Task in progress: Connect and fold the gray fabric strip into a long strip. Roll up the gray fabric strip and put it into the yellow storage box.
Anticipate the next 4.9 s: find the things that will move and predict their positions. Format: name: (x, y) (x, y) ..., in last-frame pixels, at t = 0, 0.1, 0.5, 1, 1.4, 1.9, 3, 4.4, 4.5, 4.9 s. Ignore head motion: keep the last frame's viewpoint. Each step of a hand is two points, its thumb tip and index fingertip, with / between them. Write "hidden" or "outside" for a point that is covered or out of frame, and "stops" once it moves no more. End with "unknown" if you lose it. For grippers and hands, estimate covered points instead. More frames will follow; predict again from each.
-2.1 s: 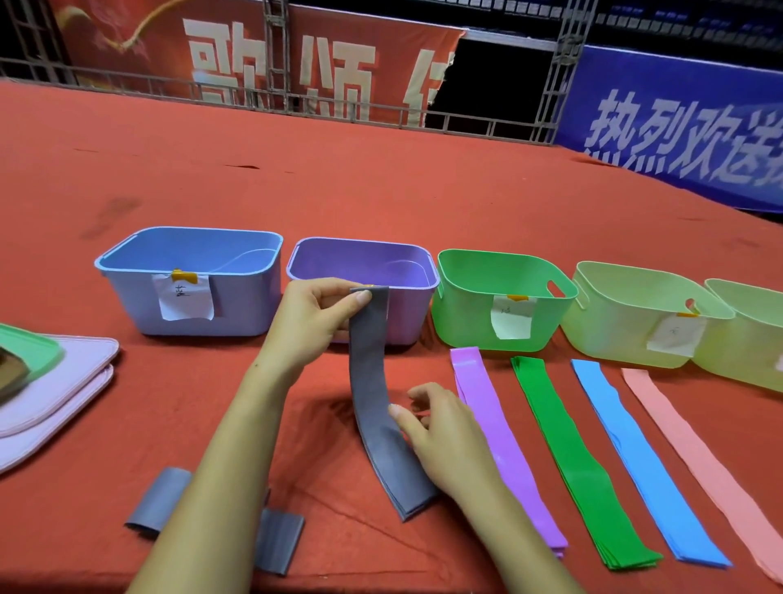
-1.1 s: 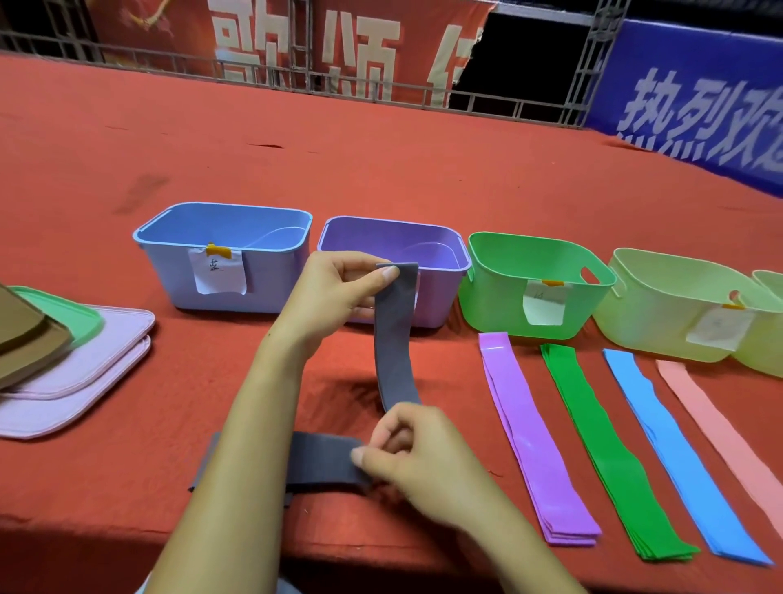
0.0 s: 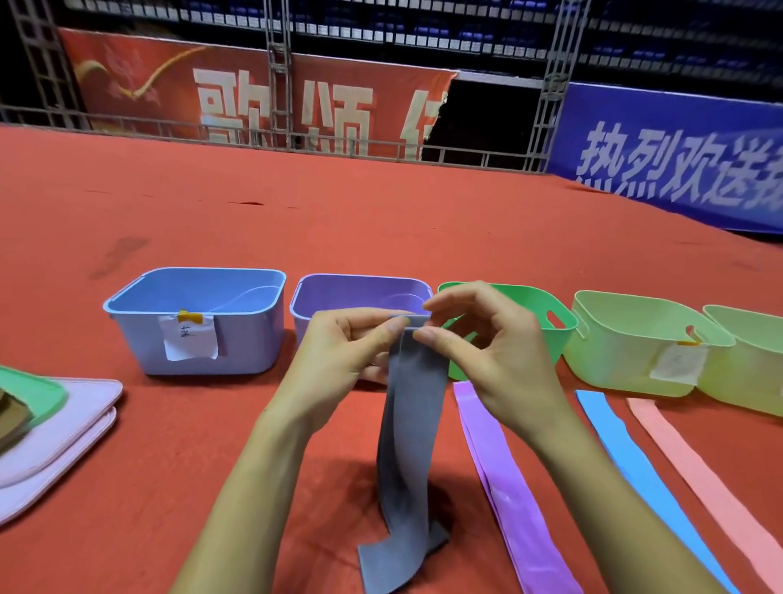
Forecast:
gray fabric strip stack: (390, 447) (390, 448) (392, 448) (414, 443) (437, 404) (484, 358) (435, 483) (447, 491) (448, 491) (442, 484)
left hand: (400, 320)/(417, 317) (399, 316)/(420, 318) (397, 313)/(423, 325) (412, 335)/(422, 325) (435, 302)/(439, 296) (477, 250)/(478, 246) (398, 380)/(396, 376) outside/(446, 558) outside/(453, 570) (450, 582)/(448, 567)
right hand: (421, 333)/(430, 313) (422, 329)/(433, 311) (420, 326)/(436, 320) (428, 313)/(453, 309) (378, 402)/(442, 336) (465, 353)/(476, 334) (459, 575)/(458, 484) (474, 550)/(470, 537) (475, 581)/(473, 559) outside/(461, 555)

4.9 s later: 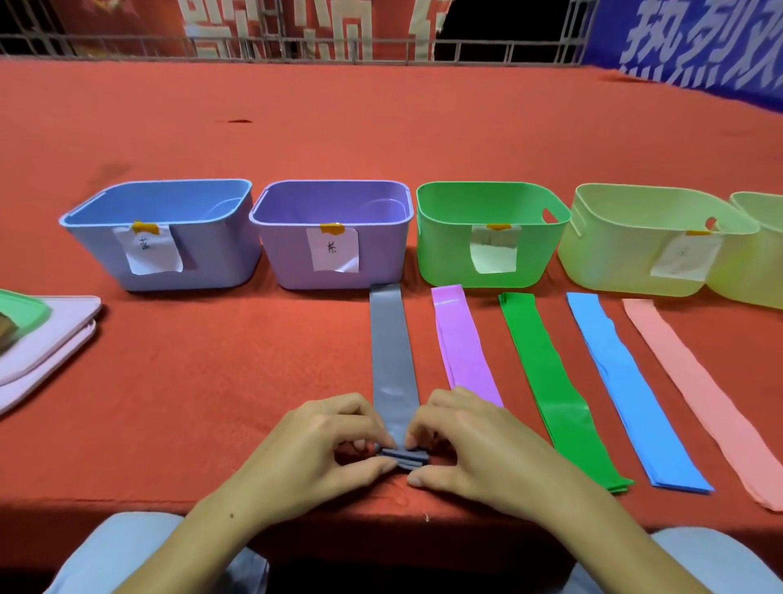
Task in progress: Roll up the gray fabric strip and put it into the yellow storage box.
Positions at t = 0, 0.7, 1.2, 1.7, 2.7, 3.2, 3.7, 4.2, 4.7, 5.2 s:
left hand: (393, 462)/(394, 450) (388, 453)/(384, 454) (383, 437)/(385, 439) (392, 442)/(395, 441) (395, 441)/(398, 427) (393, 440)/(389, 420) (394, 440)/(391, 424) (394, 428)/(383, 415) (387, 412)/(385, 412) (394, 434)/(388, 397)
right hand: (407, 478)/(411, 440) (403, 456)/(401, 449) (413, 440)/(396, 435) (415, 429)/(409, 446) (397, 459)/(403, 431) (399, 430)/(397, 421) (405, 428)/(400, 426) (411, 418)/(413, 418) (390, 457)/(396, 416) (399, 421)/(409, 409)

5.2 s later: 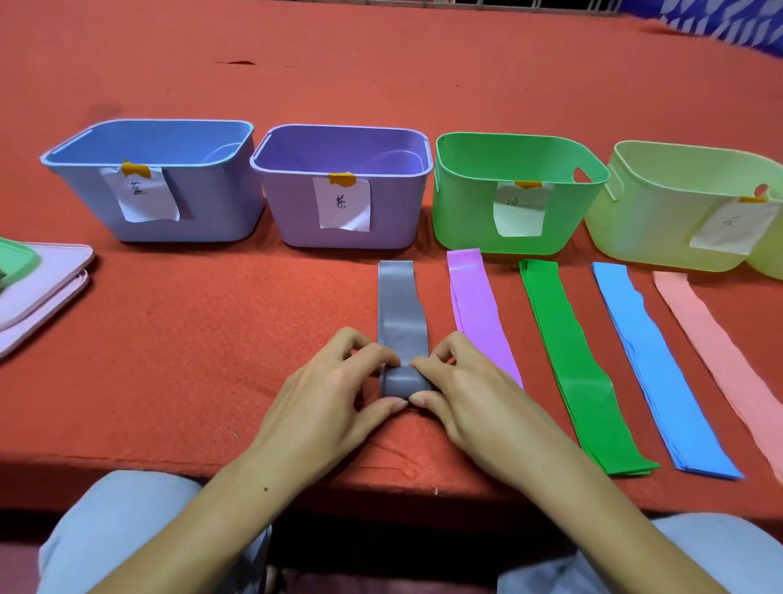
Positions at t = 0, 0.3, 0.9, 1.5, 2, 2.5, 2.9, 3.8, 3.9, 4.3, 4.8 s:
gray fabric strip stack: (403, 337) (402, 334) (403, 342) (402, 341) (400, 338) (393, 341) (392, 342) (403, 354) (404, 357) (401, 345) (401, 342)
left hand: (406, 404)/(400, 365) (403, 391)/(393, 363) (407, 391)/(401, 367) (403, 386)/(404, 355) (388, 276)/(382, 267) (382, 275)/(376, 271) (376, 284)/(370, 267) (398, 410)/(395, 363) (401, 418)/(395, 364) (400, 387)/(393, 357) (393, 369)/(396, 337)
right hand: (412, 391)/(421, 379) (411, 389)/(409, 358) (416, 396)/(408, 363) (414, 394)/(409, 361) (396, 389)/(419, 369) (403, 394)/(424, 373) (407, 395)/(423, 374) (409, 401)/(417, 351) (409, 400)/(418, 357) (409, 383)/(405, 345) (410, 377)/(412, 340)

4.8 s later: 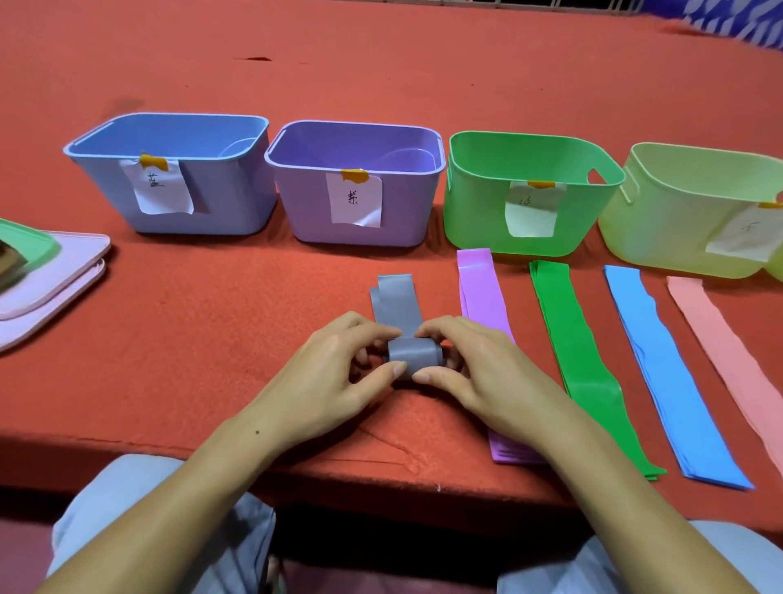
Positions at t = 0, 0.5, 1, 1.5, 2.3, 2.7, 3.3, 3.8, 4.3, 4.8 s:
gray fabric strip stack: (407, 339) (409, 354) (410, 347) (406, 337) (408, 333) (407, 337) (407, 339) (404, 330) (404, 323) (396, 315)
left hand: (399, 366)/(403, 334) (404, 390)/(404, 346) (408, 373)/(402, 334) (402, 365)/(403, 323) (395, 363)/(406, 316) (399, 358)/(405, 318) (392, 347)/(404, 318) (394, 352)/(404, 306) (398, 346)/(401, 303) (396, 326)/(394, 291)
right hand: (416, 373)/(419, 337) (418, 374)/(415, 346) (413, 392)/(420, 333) (408, 361)/(416, 329) (410, 359)/(418, 314) (411, 360)/(409, 321) (408, 367)/(416, 322) (411, 343)/(413, 308) (416, 334)/(413, 302) (398, 345)/(399, 299)

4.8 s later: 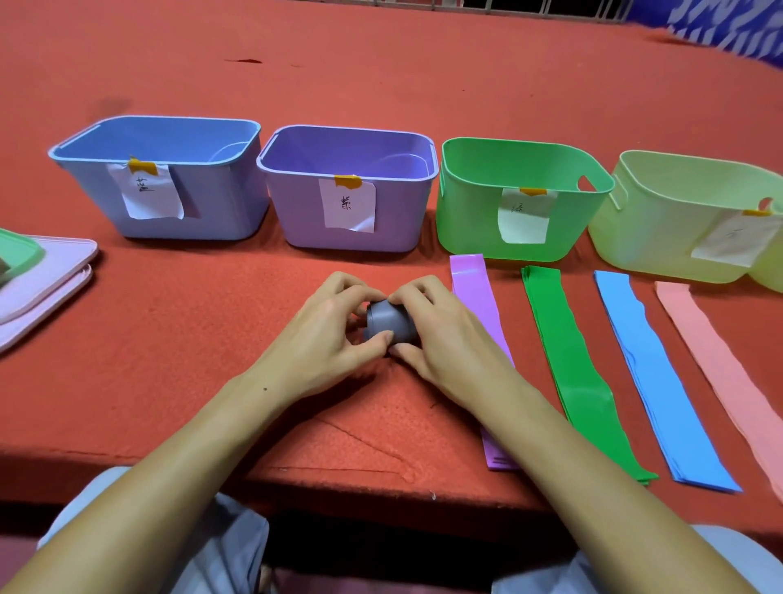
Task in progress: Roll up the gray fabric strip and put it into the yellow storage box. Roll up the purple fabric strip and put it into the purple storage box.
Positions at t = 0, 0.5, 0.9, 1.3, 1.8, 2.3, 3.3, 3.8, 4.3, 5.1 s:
gray fabric strip stack: (390, 321) (383, 313) (385, 305) (403, 298) (586, 260) outside (702, 178) hidden hidden (652, 180)
left hand: (390, 333)/(388, 297) (380, 340)/(379, 287) (383, 328)/(371, 270) (389, 322)/(390, 269) (549, 290)/(557, 220) outside/(758, 137) (690, 191)/(665, 171) (693, 194)/(647, 203) (704, 200)/(681, 199) (516, 278)/(515, 281)
right hand: (392, 351)/(393, 305) (390, 337)/(386, 285) (388, 326)/(387, 275) (400, 327)/(400, 271) (612, 268)/(598, 224) outside (700, 177)/(698, 182) (696, 199)/(694, 216) (722, 194)/(713, 199) (545, 278)/(523, 260)

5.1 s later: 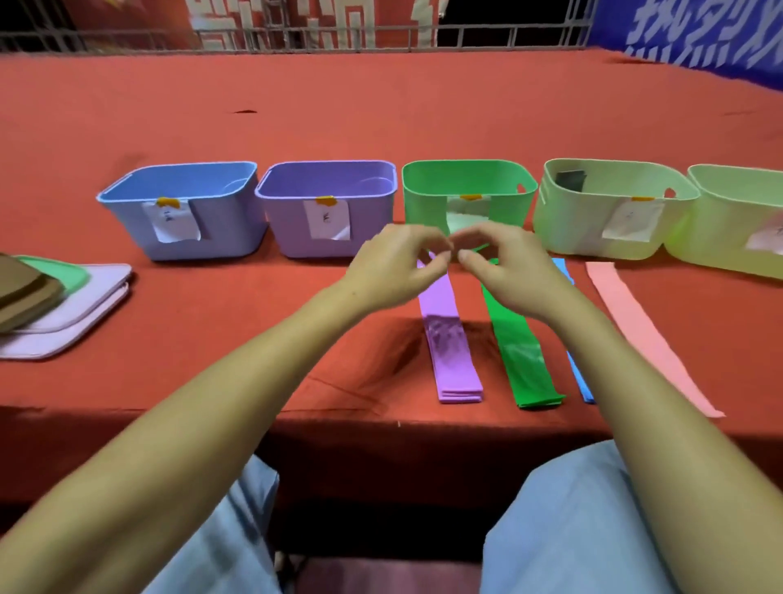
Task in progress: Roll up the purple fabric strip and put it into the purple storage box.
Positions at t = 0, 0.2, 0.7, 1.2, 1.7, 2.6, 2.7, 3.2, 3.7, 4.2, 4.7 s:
left hand: (443, 256)/(447, 260) (435, 320)/(438, 321) (451, 401)/(447, 378) (447, 382)/(445, 377) (430, 372)/(431, 375) (433, 391)/(433, 376) (433, 387)/(434, 375) (438, 376)/(438, 368) (439, 372)/(433, 367) (433, 364)/(434, 359) (429, 355)/(426, 360)
right hand: (468, 256)/(452, 244) (454, 307)/(449, 304) (466, 400)/(463, 379) (463, 394)/(462, 382) (446, 375)/(440, 382) (448, 372)/(450, 379) (451, 371)/(448, 375) (442, 385)/(438, 373) (444, 369)/(443, 372) (447, 366)/(445, 357) (438, 374)/(440, 360)

